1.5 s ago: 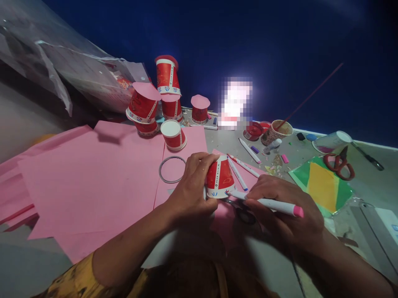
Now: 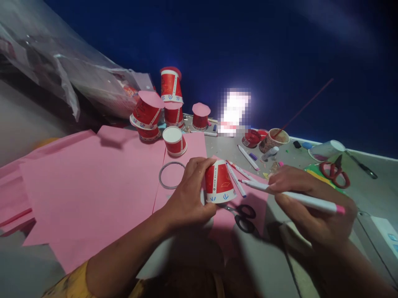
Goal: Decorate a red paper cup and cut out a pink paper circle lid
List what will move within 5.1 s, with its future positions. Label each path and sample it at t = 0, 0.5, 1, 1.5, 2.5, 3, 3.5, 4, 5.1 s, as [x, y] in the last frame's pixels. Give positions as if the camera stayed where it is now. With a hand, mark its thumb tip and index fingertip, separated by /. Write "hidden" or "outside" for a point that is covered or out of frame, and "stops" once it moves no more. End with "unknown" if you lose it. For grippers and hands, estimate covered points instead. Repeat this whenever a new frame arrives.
red paper cup with white patterned rim: [219, 181] [216, 180] [217, 181] [218, 181] [218, 173] [218, 178] [220, 180] [221, 181] [222, 183]
white marker with pink end: [290, 195] [260, 123] [257, 124] [259, 123] [280, 168] [287, 201] [278, 213] [275, 211] [269, 208]
left hand: [211, 202]/[218, 164] [214, 191]/[212, 160] [214, 190]/[212, 161] [216, 190]/[211, 161] [216, 191]/[211, 155] [219, 195]/[216, 159] [218, 198]/[220, 162] [215, 196]/[222, 164] [218, 197]/[228, 167]
right hand: [277, 190]/[274, 191] [255, 123]/[256, 128] [254, 125]/[255, 127] [255, 123]/[257, 128] [298, 158]/[284, 161] [267, 195]/[271, 195] [257, 208]/[256, 211] [255, 205]/[255, 212] [252, 201]/[253, 210]

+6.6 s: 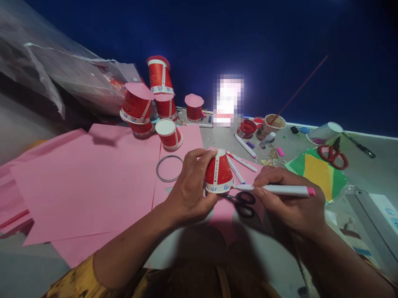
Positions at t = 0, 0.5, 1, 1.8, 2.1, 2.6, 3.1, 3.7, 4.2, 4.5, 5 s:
white marker with pink end: [274, 190] [271, 188] [272, 188] [270, 189] [278, 185] [278, 183] [271, 198] [269, 199] [268, 198] [276, 195] [273, 195]
left hand: [215, 188]/[220, 154] [211, 192]/[221, 154] [212, 193]/[222, 155] [216, 193]/[222, 155] [216, 194]/[223, 156] [214, 191]/[220, 153] [220, 193]/[220, 154] [218, 195]/[222, 156] [218, 197]/[223, 158] [225, 197]/[225, 158] [226, 198]/[226, 158]
right hand: [255, 186]/[256, 191] [254, 190]/[257, 192] [256, 190]/[257, 192] [255, 190]/[256, 194] [260, 187]/[262, 188] [260, 184]/[263, 185] [253, 197]/[252, 200] [253, 197]/[252, 205] [253, 197]/[253, 203] [258, 196]/[259, 199] [255, 197]/[257, 201]

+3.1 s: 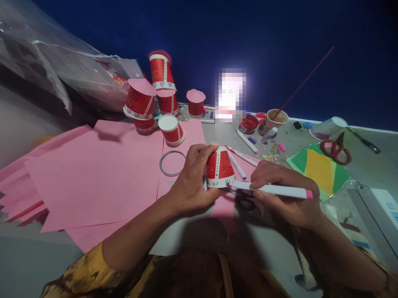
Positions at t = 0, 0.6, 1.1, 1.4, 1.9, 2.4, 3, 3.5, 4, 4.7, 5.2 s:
white marker with pink end: [271, 190] [268, 190] [268, 190] [275, 187] [273, 187] [289, 174] [272, 182] [268, 185] [258, 200] [260, 203] [263, 204]
left hand: [221, 186]/[222, 148] [219, 188]/[224, 150] [220, 190]/[225, 152] [226, 190]/[226, 152] [227, 191]/[227, 152] [217, 187]/[224, 149] [212, 182]/[217, 145] [212, 184]/[217, 146] [214, 182]/[216, 148] [213, 183]/[216, 148] [217, 183]/[217, 148]
right hand: [253, 189]/[253, 191] [253, 190]/[252, 196] [253, 190]/[253, 195] [258, 189]/[259, 191] [255, 189]/[257, 193] [272, 176]/[274, 177] [256, 181]/[254, 180] [251, 185]/[250, 185] [246, 200]/[240, 197] [250, 202]/[242, 204] [251, 201]/[246, 202]

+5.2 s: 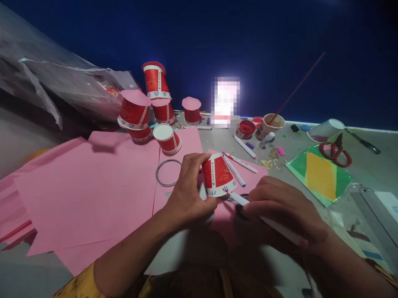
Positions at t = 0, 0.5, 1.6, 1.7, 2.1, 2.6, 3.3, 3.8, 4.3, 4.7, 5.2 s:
red paper cup with white patterned rim: [218, 175] [218, 173] [218, 172] [218, 172] [219, 173] [221, 176] [222, 178] [221, 179] stops
white marker with pink end: [264, 218] [273, 212] [289, 206] [291, 201] [284, 197] [279, 198] [293, 192] [283, 196] [272, 211] [267, 214] [273, 213]
left hand: [215, 194]/[214, 158] [213, 193]/[213, 156] [218, 189]/[213, 155] [217, 189]/[213, 154] [219, 192]/[214, 155] [214, 197]/[217, 157] [214, 199]/[222, 161] [220, 196]/[221, 157] [223, 199]/[223, 163] stops
right hand: [251, 214]/[246, 216] [260, 209]/[251, 210] [264, 200]/[261, 202] [269, 194]/[267, 196] [263, 190]/[258, 196] [259, 192]/[256, 203] [272, 183]/[269, 194] [256, 192]/[260, 193] [250, 208]/[249, 210] [245, 210]/[244, 217] [247, 208]/[255, 218]

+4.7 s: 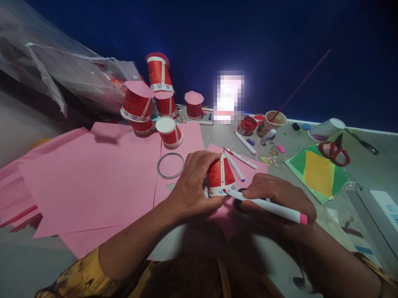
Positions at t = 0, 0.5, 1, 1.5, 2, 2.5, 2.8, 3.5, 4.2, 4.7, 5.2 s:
white marker with pink end: [265, 204] [271, 203] [270, 199] [265, 188] [269, 187] [271, 186] [264, 189] [269, 187] [270, 187] [269, 186] [264, 185]
right hand: [244, 200]/[243, 207] [246, 198]/[253, 208] [246, 193]/[248, 201] [244, 184]/[247, 192] [249, 179]/[252, 188] [251, 179]/[253, 189] [245, 183]/[247, 192] [247, 182]/[249, 192] [250, 180]/[252, 191] [248, 179]/[252, 189] [245, 178]/[249, 189]

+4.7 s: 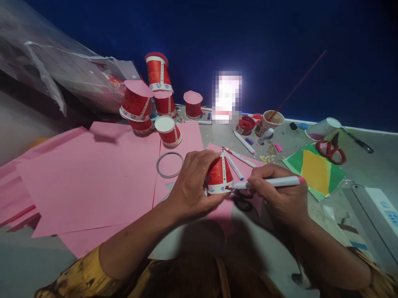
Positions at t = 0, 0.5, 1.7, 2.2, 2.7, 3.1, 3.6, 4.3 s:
white marker with pink end: [266, 183] [262, 183] [274, 174] [248, 186] [257, 185] [288, 177] [272, 180] [267, 179]
left hand: [223, 186]/[226, 157] [222, 186]/[226, 156] [225, 185]/[220, 152] [228, 186]/[216, 151] [227, 188]/[216, 149] [212, 183]/[215, 145] [212, 182]/[217, 148] [212, 184]/[219, 149]
right hand: [246, 177]/[250, 187] [243, 176]/[247, 187] [251, 171]/[248, 167] [240, 194]/[234, 186] [241, 186]/[237, 185] [269, 179]/[264, 174] [253, 181]/[250, 180] [249, 178]/[247, 180]

